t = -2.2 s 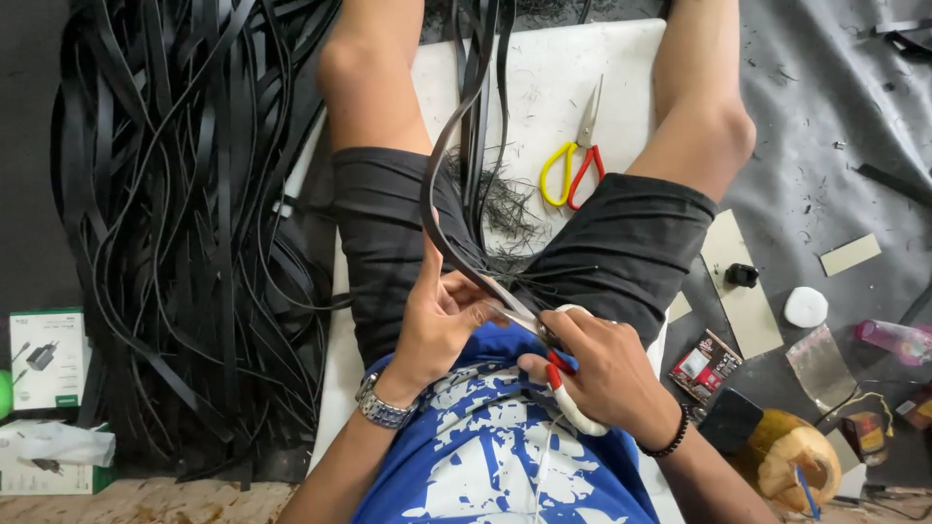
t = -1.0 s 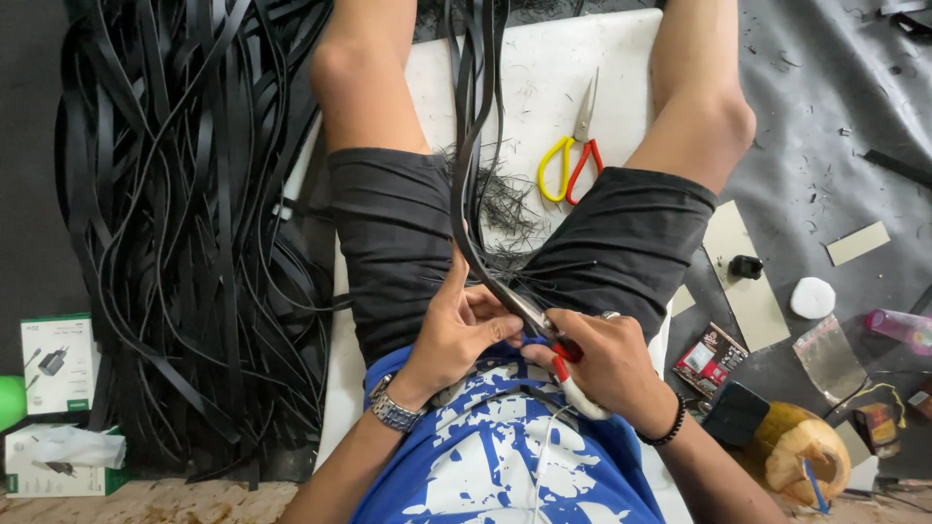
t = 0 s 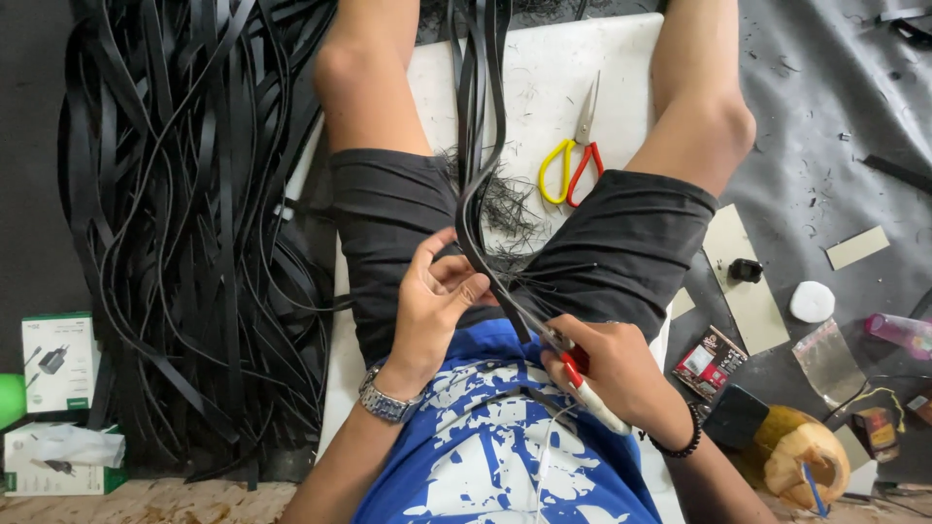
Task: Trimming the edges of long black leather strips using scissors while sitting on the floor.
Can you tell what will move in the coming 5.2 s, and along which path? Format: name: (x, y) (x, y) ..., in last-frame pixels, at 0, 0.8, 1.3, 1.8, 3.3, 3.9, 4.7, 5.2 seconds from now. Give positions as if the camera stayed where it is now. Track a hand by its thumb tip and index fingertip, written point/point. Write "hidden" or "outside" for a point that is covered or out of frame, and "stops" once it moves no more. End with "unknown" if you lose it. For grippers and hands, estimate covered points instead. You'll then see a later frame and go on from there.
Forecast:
scissors with red and white-wrapped handles: (565, 358) (552, 349) (554, 347) (574, 340) (560, 347) (564, 346) (594, 352) (566, 342)
long black leather strip: (466, 233) (478, 242) (484, 241) (498, 245) (483, 248) (492, 249) (485, 246) (490, 252)
left hand: (482, 280)/(453, 230) (510, 303)/(484, 250) (522, 313)/(491, 251) (511, 293)/(495, 246) (507, 290)/(492, 269) (516, 297)/(500, 261) (493, 258)/(482, 234) (516, 287)/(498, 253)
right hand: (555, 360)/(549, 342) (550, 352)/(547, 334) (554, 345)/(552, 332) (548, 334)/(548, 342) (556, 347)/(559, 338) (558, 339)/(566, 335) (570, 348)/(577, 334) (557, 332)/(567, 329)

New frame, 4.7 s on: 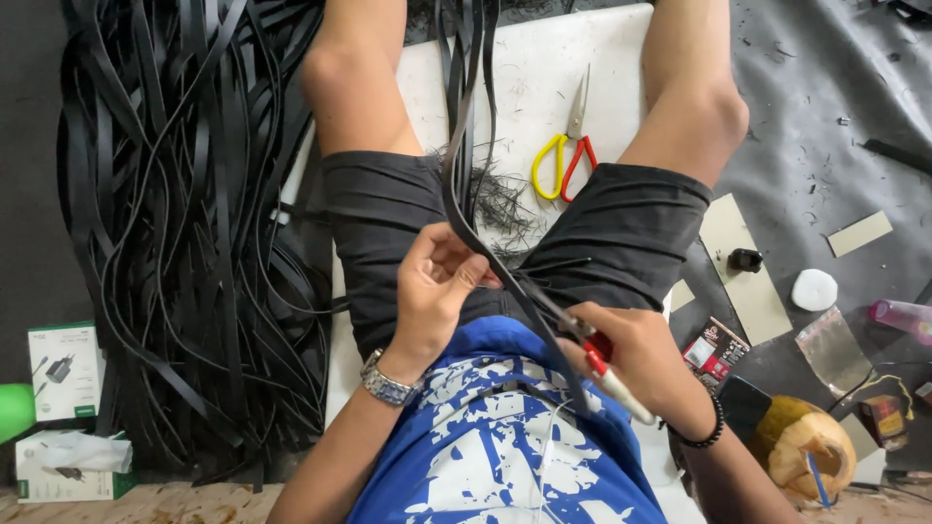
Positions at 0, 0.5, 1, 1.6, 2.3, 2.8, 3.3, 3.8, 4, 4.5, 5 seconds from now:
scissors with red and white-wrapped handles: (588, 346) (561, 338) (559, 331) (602, 330) (558, 341) (555, 336) (558, 343) (559, 343) (557, 343) (553, 335) (587, 299)
long black leather strip: (475, 245) (481, 250) (486, 251) (483, 252) (479, 255) (488, 259) (491, 265) (484, 258) (483, 258) (483, 258) (505, 255)
left hand: (482, 257)/(471, 233) (508, 284)/(489, 251) (517, 294)/(496, 251) (484, 262)/(477, 237) (502, 287)/(482, 249) (512, 296)/(490, 253) (481, 267)/(486, 239) (498, 278)/(491, 260) (495, 280)/(489, 262) (500, 281)/(489, 261) (510, 265)/(496, 243)
right hand: (564, 344)/(570, 330) (551, 329)/(560, 325) (557, 320)/(561, 316) (567, 316)/(564, 340) (551, 334)/(558, 328) (546, 331)/(554, 324) (552, 339)/(557, 332) (543, 341)/(558, 331) (552, 335)/(558, 330) (547, 328)/(556, 324) (550, 292)/(549, 270)

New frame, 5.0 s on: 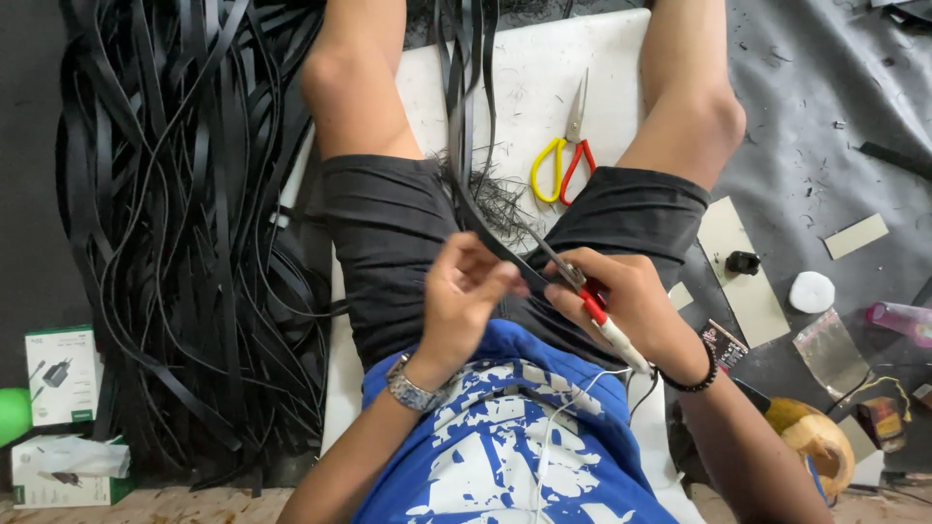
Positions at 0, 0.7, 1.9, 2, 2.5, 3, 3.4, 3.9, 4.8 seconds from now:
scissors with red and white-wrapped handles: (588, 300) (569, 333) (563, 330) (577, 321) (577, 321) (555, 336) (553, 333) (572, 329) (547, 329)
long black leather strip: (507, 256) (479, 258) (490, 263) (500, 271) (486, 264) (486, 262) (488, 262) (501, 269) (488, 261)
left hand: (511, 266)/(498, 245) (473, 257)/(459, 237) (511, 289)/(499, 268) (513, 290)/(501, 269) (475, 257)/(465, 232) (497, 276)/(486, 254) (506, 286)/(495, 263) (514, 293)/(503, 269) (487, 269)/(481, 255)
right hand: (552, 293)/(550, 271) (551, 334)/(559, 308) (539, 323)/(552, 321) (539, 306)/(551, 321) (553, 317)/(557, 306) (543, 329)/(552, 322) (543, 324)/(549, 320) (531, 320)/(546, 331) (530, 324)/(549, 322)

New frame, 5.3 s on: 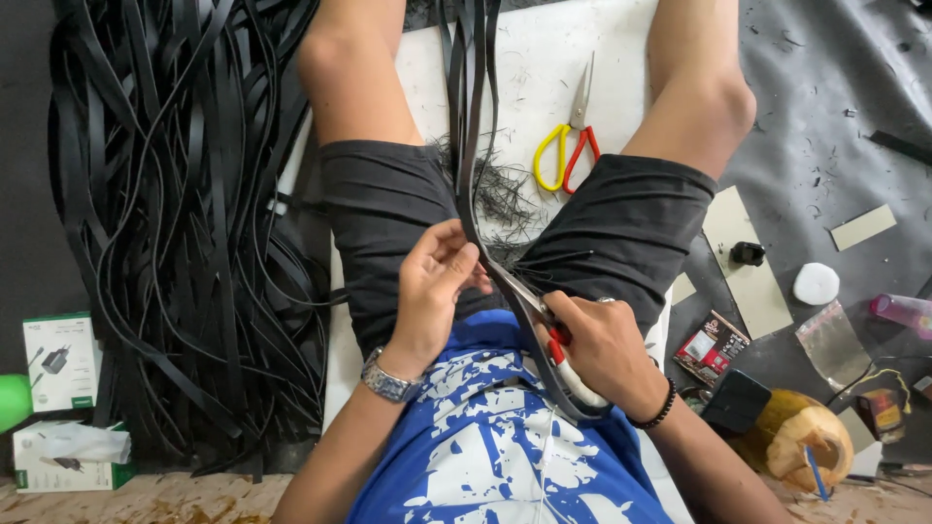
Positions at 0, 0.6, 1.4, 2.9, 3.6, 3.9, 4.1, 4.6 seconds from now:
scissors with red and white-wrapped handles: (552, 332) (556, 336) (560, 329) (549, 328) (563, 329) (576, 318) (554, 328) (550, 330)
left hand: (471, 246)/(469, 228) (496, 267)/(487, 249) (505, 280)/(490, 255) (496, 277)/(478, 238) (507, 280)/(499, 250) (466, 249)/(458, 221) (478, 256)/(461, 229) (495, 273)/(475, 236)
right hand: (544, 327)/(552, 321) (547, 335)/(555, 328) (543, 322)/(555, 316) (547, 323)/(549, 312) (528, 315)/(537, 322) (551, 311)/(555, 305) (535, 321)/(546, 303) (542, 319)/(549, 321)

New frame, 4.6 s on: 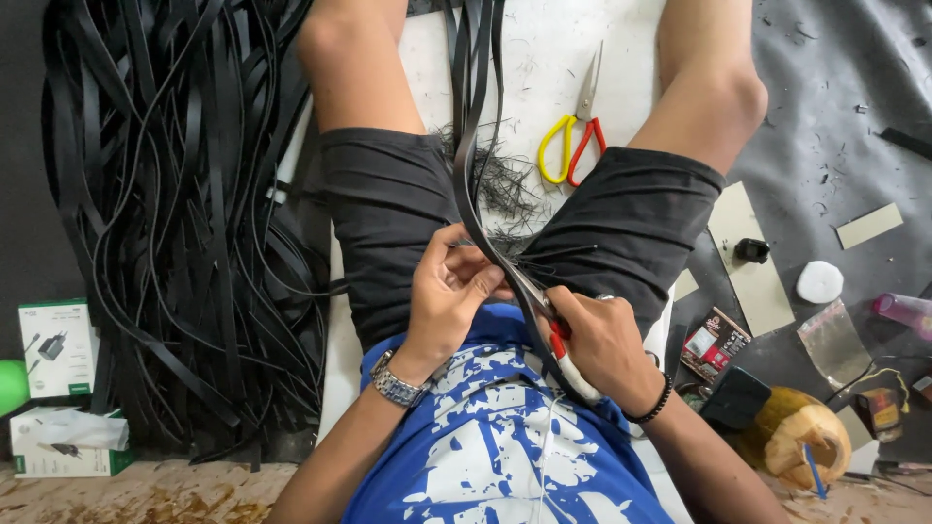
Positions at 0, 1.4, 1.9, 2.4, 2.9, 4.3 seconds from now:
scissors with red and white-wrapped handles: (553, 326) (557, 324) (552, 320) (557, 318) (582, 323) (554, 320)
left hand: (499, 268)/(479, 230) (483, 251)/(468, 218) (496, 266)/(483, 238) (509, 276)/(496, 246) (478, 232)/(474, 206) (508, 272)/(493, 239)
right hand: (545, 314)/(552, 317) (536, 322)/(550, 309) (539, 315)/(552, 310) (542, 307)/(554, 304) (541, 316)/(552, 336) (546, 311)/(553, 308)

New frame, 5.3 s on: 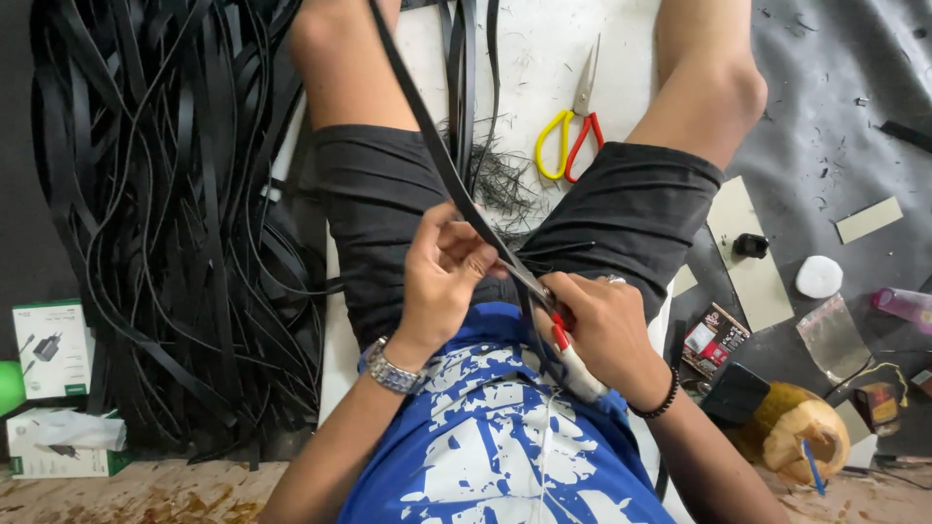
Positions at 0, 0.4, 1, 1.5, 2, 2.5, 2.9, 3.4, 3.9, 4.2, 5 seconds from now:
scissors with red and white-wrapped handles: (555, 317) (551, 321) (546, 313) (567, 303) (552, 316) (545, 313) (549, 315) (551, 306) (549, 299) (566, 298) (559, 315)
long black leather strip: (502, 253) (499, 257) (504, 260) (490, 262) (483, 250) (489, 254) (498, 260) (511, 267) (517, 270) (519, 274) (499, 273)
left hand: (492, 248)/(470, 203) (491, 255)/(471, 210) (507, 270)/(489, 222) (460, 237)/(429, 185) (459, 239)/(447, 193) (479, 255)/(458, 210) (491, 257)/(473, 218) (516, 276)/(502, 235) (520, 286)/(510, 246) (520, 286)/(511, 244) (448, 213)/(399, 154)
right hand: (533, 310)/(546, 296) (541, 312)/(547, 306) (538, 303)/(542, 301) (530, 289)/(528, 289) (525, 317)/(527, 310) (533, 311)/(536, 294) (546, 307)/(547, 300) (556, 298)/(549, 286) (559, 293)/(547, 276) (536, 285)/(533, 290) (532, 310)/(543, 293)

